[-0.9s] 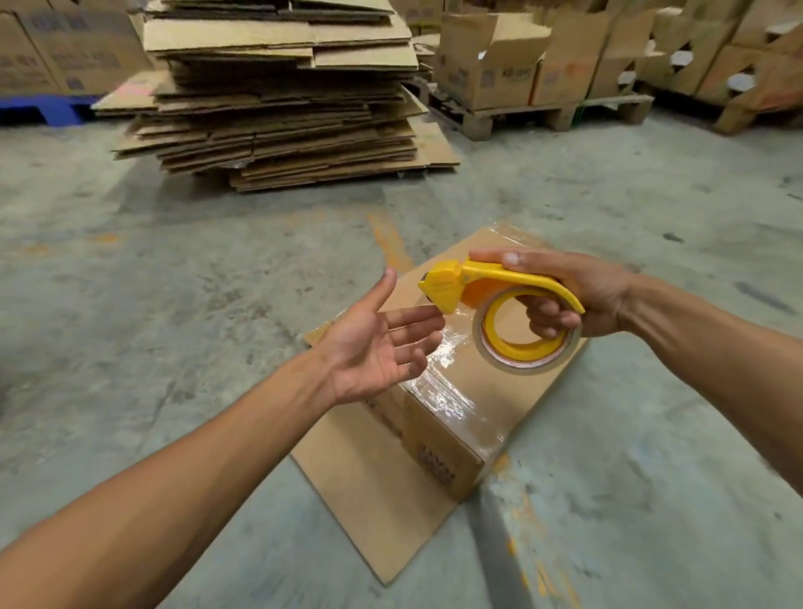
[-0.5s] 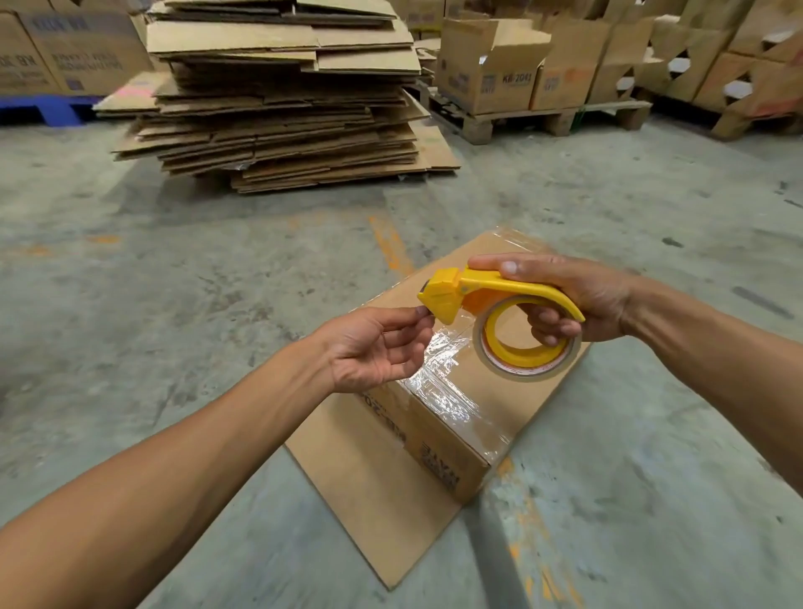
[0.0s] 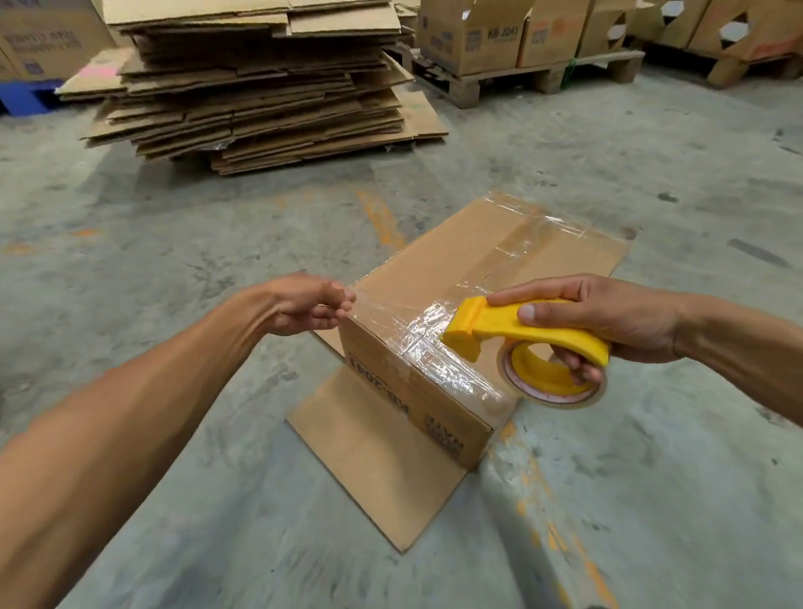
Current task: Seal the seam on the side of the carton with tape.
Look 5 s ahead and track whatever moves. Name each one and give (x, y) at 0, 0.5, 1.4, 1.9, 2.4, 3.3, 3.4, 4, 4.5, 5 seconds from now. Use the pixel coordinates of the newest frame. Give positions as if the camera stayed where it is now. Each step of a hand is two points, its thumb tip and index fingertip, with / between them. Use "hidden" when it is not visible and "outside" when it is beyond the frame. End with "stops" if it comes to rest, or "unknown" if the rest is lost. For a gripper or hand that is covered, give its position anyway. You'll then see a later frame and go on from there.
yellow tape dispenser: (533, 344) (449, 344) (443, 343) (441, 345) (445, 348) (596, 453) (597, 455) (597, 462) (627, 474) (489, 507)
brown KB-2041 cardboard carton: (470, 314) (470, 314) (470, 314) (470, 314) (470, 314) (470, 314) (470, 314) (470, 314) (470, 314) (454, 338)
left hand: (353, 304)/(357, 299) (345, 275)/(345, 276) (343, 283)/(344, 290) (342, 294)/(338, 296) (383, 322)/(401, 297) (390, 324)/(405, 298) (391, 325)/(405, 299) (427, 349)/(424, 302) (519, 414)/(522, 348) (363, 425)/(392, 383)
right hand: (515, 313)/(480, 298) (426, 327)/(413, 311) (421, 328)/(407, 312) (420, 324)/(407, 311) (421, 320)/(409, 309) (575, 425)/(541, 399) (578, 428)/(545, 402) (570, 437)/(547, 419) (601, 439)/(586, 433) (514, 553)/(454, 518)

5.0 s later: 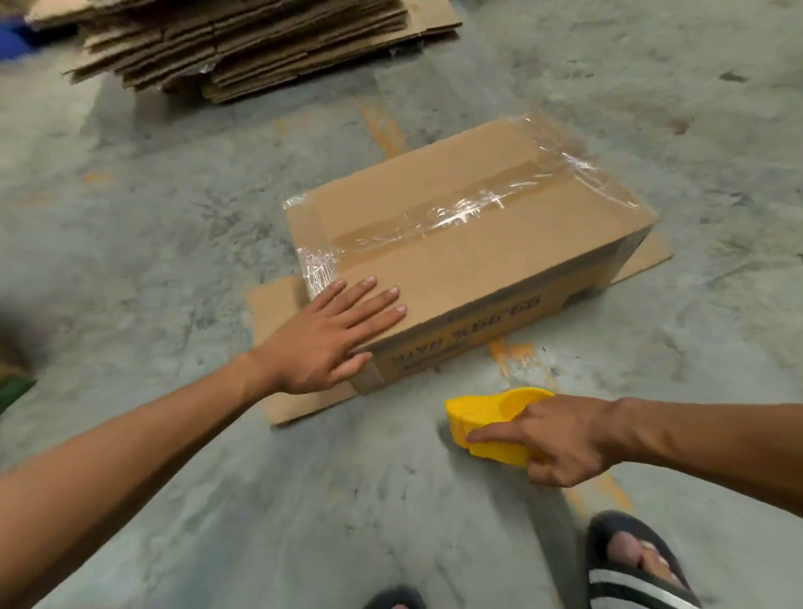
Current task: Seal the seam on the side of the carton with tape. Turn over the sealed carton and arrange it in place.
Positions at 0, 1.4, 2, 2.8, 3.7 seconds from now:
brown KB-2041 cardboard carton: (464, 257) (432, 266) (429, 243) (360, 220) (359, 227)
left hand: (369, 349)/(397, 306) (308, 205)/(270, 189) (283, 190)/(255, 181) (170, 253)/(182, 249) (165, 194)/(191, 200)
right hand: (523, 464)/(464, 434) (505, 146)/(522, 125) (503, 122)/(525, 93) (515, 114)/(515, 102) (480, 87)/(465, 72)

